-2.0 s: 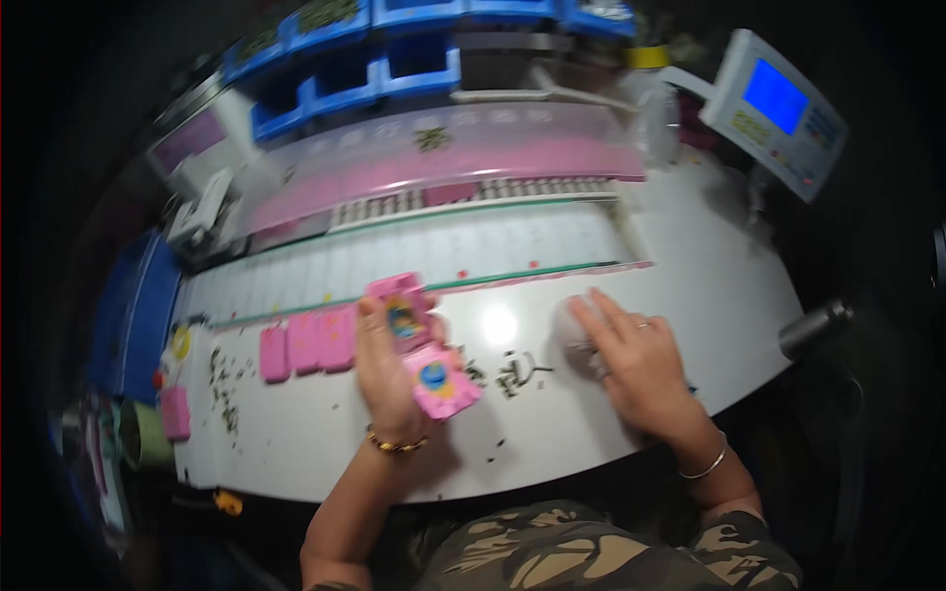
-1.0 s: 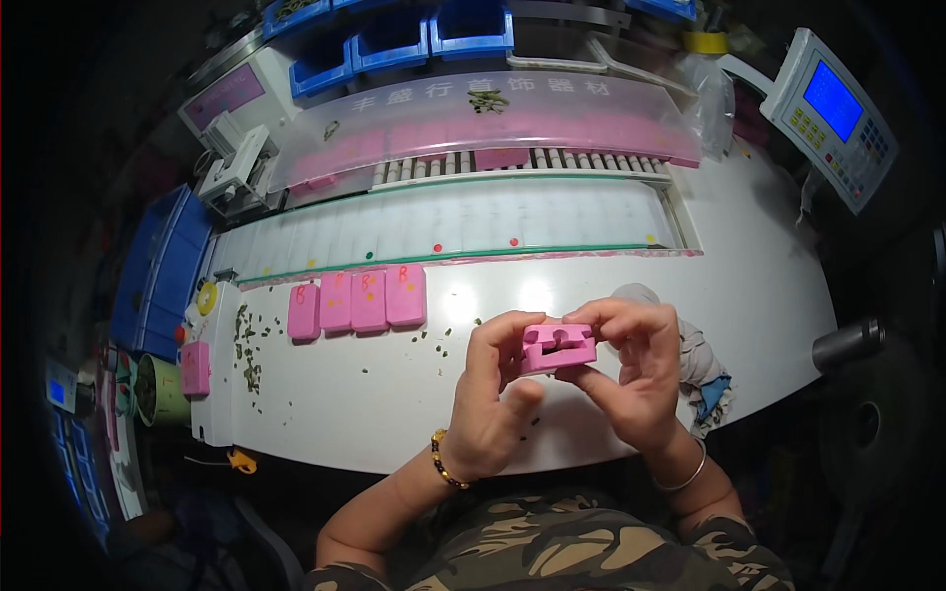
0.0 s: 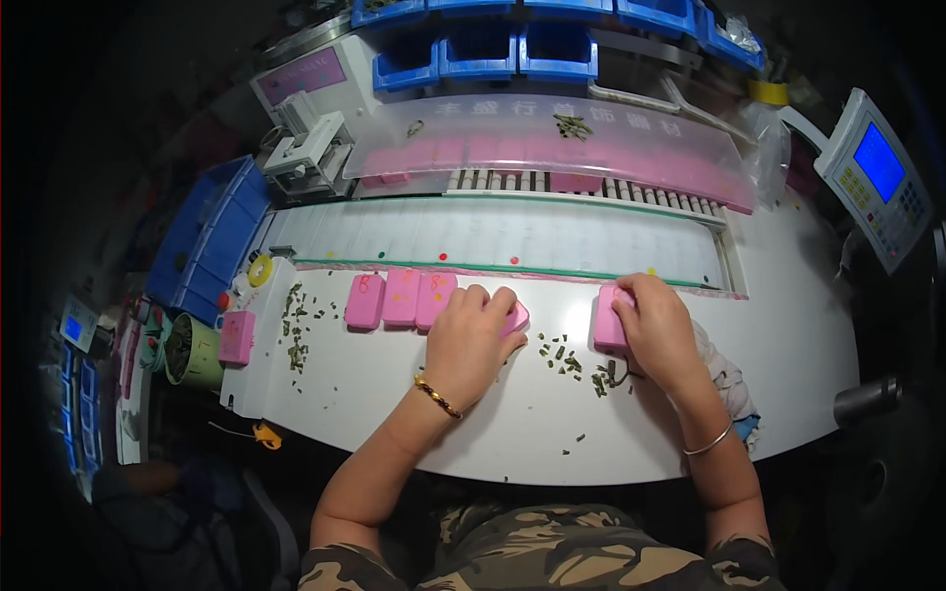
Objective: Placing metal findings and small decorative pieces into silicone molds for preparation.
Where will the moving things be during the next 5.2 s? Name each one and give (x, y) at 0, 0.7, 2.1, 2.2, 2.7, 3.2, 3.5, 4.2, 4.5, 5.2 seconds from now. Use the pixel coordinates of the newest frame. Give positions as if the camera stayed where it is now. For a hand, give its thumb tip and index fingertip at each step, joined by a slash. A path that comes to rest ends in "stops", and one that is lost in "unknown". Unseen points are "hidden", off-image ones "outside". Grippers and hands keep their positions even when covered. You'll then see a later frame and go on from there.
pink silicone mold with blue core: (506, 316) (580, 363) (556, 374) (557, 368) (561, 358) (578, 423) (585, 424) (610, 393) (587, 409) (585, 411)
green wax ring: hidden hidden (549, 364) (551, 363) (598, 330) (593, 351) (599, 353) (613, 346) (636, 341) hidden
left hand: (520, 341)/(506, 306) (573, 405)/(588, 307) (546, 310)/(537, 347) (541, 303)/(535, 342) (526, 294)/(550, 323) (591, 370)/(603, 368) (597, 375)/(607, 373) (605, 359)/(612, 342) (602, 368)/(610, 354) (591, 355)/(601, 360)
right hand: (616, 304)/(625, 290) (589, 391)/(589, 326) (569, 380)/(581, 364) (568, 382)/(582, 366) (617, 349)/(628, 339) (617, 395)/(610, 378) (623, 395)/(620, 383) (624, 364)/(610, 357) (648, 349)/(644, 356) (868, 219)/(878, 214)

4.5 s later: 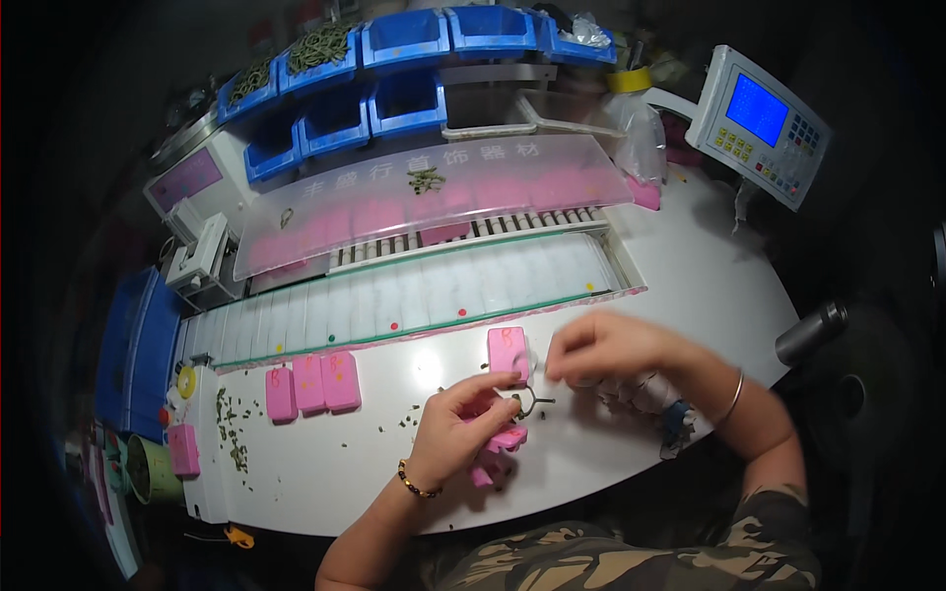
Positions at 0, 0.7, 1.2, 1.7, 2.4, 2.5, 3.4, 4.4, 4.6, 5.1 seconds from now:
cloth powder pouch: (639, 394) (639, 394) (639, 394) (639, 394) (639, 394) (639, 394) (532, 423) (574, 394) (595, 387) (621, 398)
pink silicone mold with blue core: (497, 451) (491, 453) (484, 444) (457, 400) (492, 445) (498, 443) (478, 456) (429, 435) (457, 439) (507, 451)
left hand: (511, 404)/(517, 388) (495, 396)/(508, 397) (481, 387)/(496, 392) (415, 343)/(464, 345) (461, 388)/(511, 392) (463, 386)/(513, 386) (440, 391)/(481, 373) (371, 409)/(378, 368) (395, 380)/(433, 376) (493, 429)/(493, 413)
right hand: (552, 374)/(551, 381) (765, 168)/(774, 160) (772, 181)/(774, 172) (696, 250)/(697, 212) (505, 425)/(506, 396) (510, 428)/(517, 390) (559, 434)/(502, 408) (607, 415)/(564, 378) (606, 394)/(580, 357) (541, 481)/(526, 472)

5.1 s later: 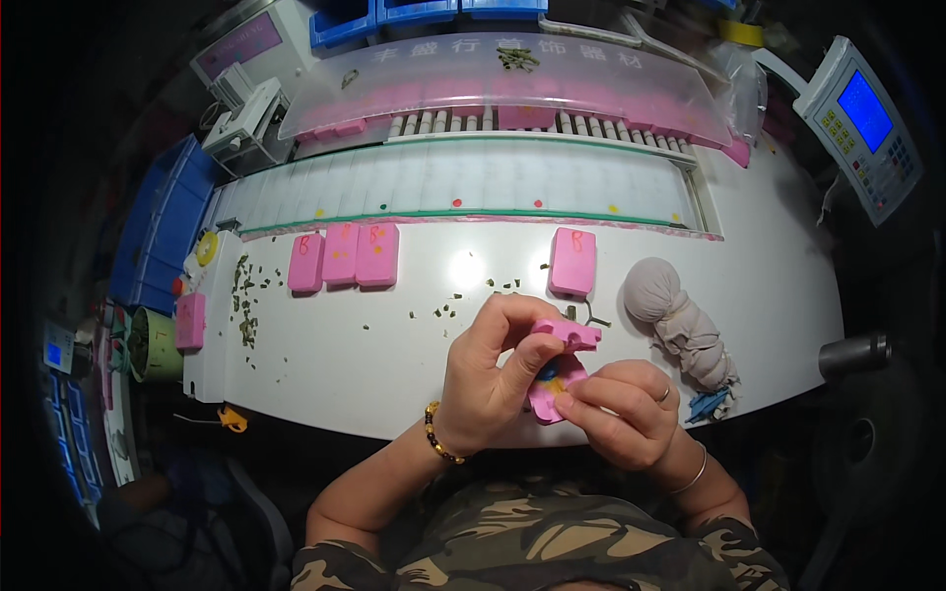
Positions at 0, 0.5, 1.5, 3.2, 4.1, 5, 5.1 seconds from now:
pink silicone mold with blue core: (572, 262) (572, 262) (572, 262) (332, 169) (266, 179) stops
pink silicone mold with blue core: (559, 368) (582, 354) (382, 193) (216, 186) stops
pink silicone mold with yellow cavity: (377, 254) (377, 254) (377, 254) (377, 254) (580, 342) (576, 334) (568, 361)
left hand: (546, 338)/(546, 320) (565, 383)/(563, 335) (393, 197)/(413, 183) (340, 181)/(326, 170) (567, 402)/(589, 299) (580, 380)/(552, 324) (551, 359)/(544, 315)
right hand: (576, 413)/(567, 399) (574, 381)/(623, 333) (584, 286)/(603, 233) (571, 371)/(573, 341) (570, 378)/(585, 308) (596, 313)/(581, 270) (579, 335)/(560, 294)

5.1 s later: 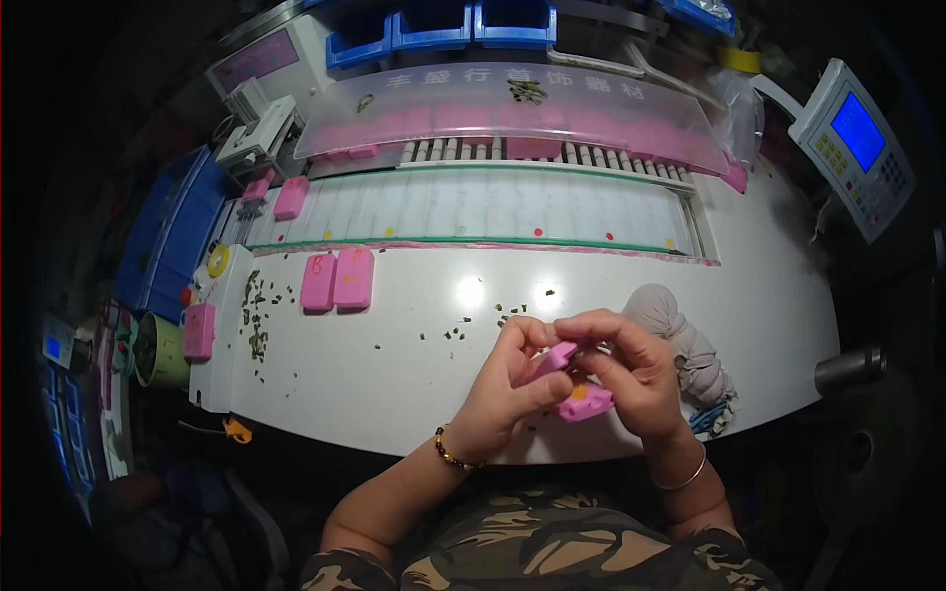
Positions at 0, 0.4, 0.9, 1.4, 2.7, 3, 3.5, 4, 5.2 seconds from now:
cloth powder pouch: (686, 350) (686, 350) (686, 350) (686, 350) (686, 350) (686, 350) (686, 353) (652, 318) (632, 329)
pink silicone mold with yellow cavity: (572, 381) (526, 381) (521, 372) (533, 423) (518, 401) (507, 383) (507, 336) (541, 343) (485, 336)
green wax ring: hidden (522, 371) (512, 390) (554, 339) (607, 308) hidden hidden hidden hidden
left hand: (558, 378)/(551, 338) (511, 315)/(532, 338) (487, 303)/(508, 317) (553, 360)/(568, 359) (558, 349)/(563, 342) (536, 325)/(543, 324) (508, 283)/(528, 286) (507, 273)/(559, 278) (465, 337)/(462, 266)
right hand: (584, 356)/(567, 318) (539, 388)/(547, 326) (538, 395)/(544, 379) (582, 380)/(577, 367) (623, 289)/(620, 291) (727, 103)/(718, 96) (650, 379)/(656, 288) (654, 336)/(657, 271) (616, 374)/(582, 329)

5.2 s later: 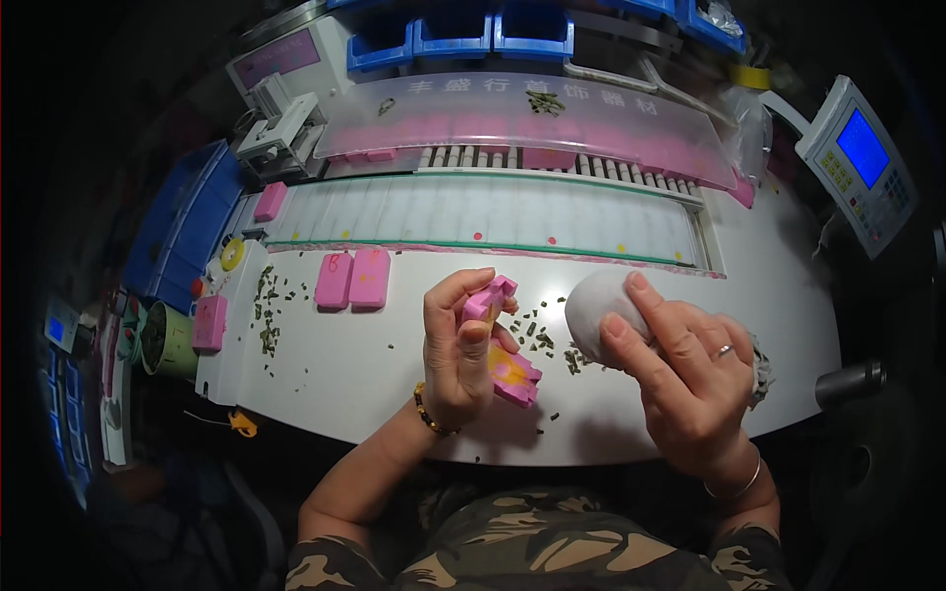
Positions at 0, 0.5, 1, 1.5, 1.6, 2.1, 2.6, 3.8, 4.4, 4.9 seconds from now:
cloth powder pouch: (643, 331) (677, 340) stops
pink silicone mold with yellow cavity: (500, 338) (489, 331) (562, 346) (577, 349) (580, 346) (585, 319) (390, 208) (408, 191) stops
pink silicone mold with plug hole: (370, 276) (370, 276) (370, 276) (370, 276) (370, 276) (370, 276) (370, 276) (569, 355) (600, 339) (606, 331)
pink and yellow mold plug: hidden hidden hidden hidden hidden hidden hidden hidden (577, 363) (456, 337)
left hand: (481, 338)/(479, 270) (437, 269)/(483, 267) (536, 323)/(535, 309) (560, 365)/(556, 334) (564, 373)/(554, 333) (550, 345)/(530, 311) (409, 231)/(393, 210) (551, 391)/(542, 362) (572, 366)/(577, 393) (454, 345)/(434, 343)
right hand: (624, 378)/(593, 333) (655, 348)/(633, 314) (579, 394)/(573, 380) (587, 369)/(594, 347) (580, 374)/(598, 331) (576, 338)/(606, 306) (583, 336)/(591, 296) (550, 393)/(561, 321) (587, 351)/(574, 307) (648, 304)/(595, 288)

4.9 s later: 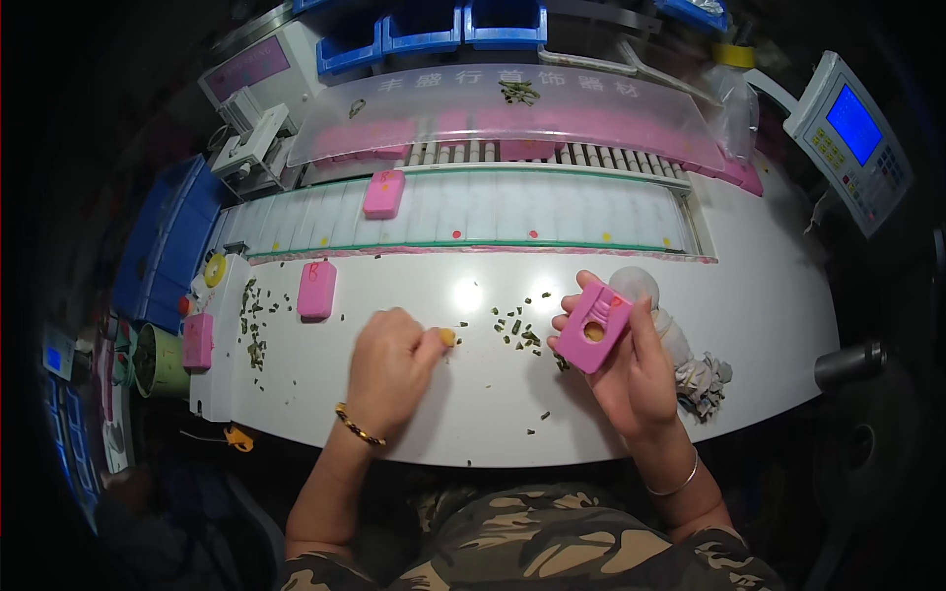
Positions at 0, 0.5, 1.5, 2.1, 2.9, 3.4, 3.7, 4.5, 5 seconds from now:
cloth powder pouch: (667, 338) (667, 338) (667, 338) (667, 338) (667, 338) (667, 338) (667, 338) (652, 333) (621, 339)
pink silicone mold with plug hole: (593, 328) (546, 381) (516, 388) (494, 355) (539, 396) (533, 389) (522, 389) (537, 331) (518, 359)
pink and yellow mold plug: (442, 338) (418, 339) stops
green wax ring: hidden hidden hidden (542, 337) (558, 355) (549, 317) (605, 263) hidden hidden
left hand: (442, 345)/(422, 344) (552, 426)/(551, 319) (508, 324)/(521, 344) (476, 284)/(500, 313) (545, 370)/(547, 356) (546, 337)/(552, 322) (547, 338)/(556, 319) (512, 270)/(547, 282) (486, 290)/(532, 283)
right hand: (638, 296)/(584, 281) (541, 415)/(542, 343) (537, 380)/(532, 348) (569, 364)/(575, 347) (568, 360)/(567, 365) (574, 330)/(565, 341) (627, 250)/(630, 263) (645, 364)/(638, 288) (624, 374)/(576, 345)

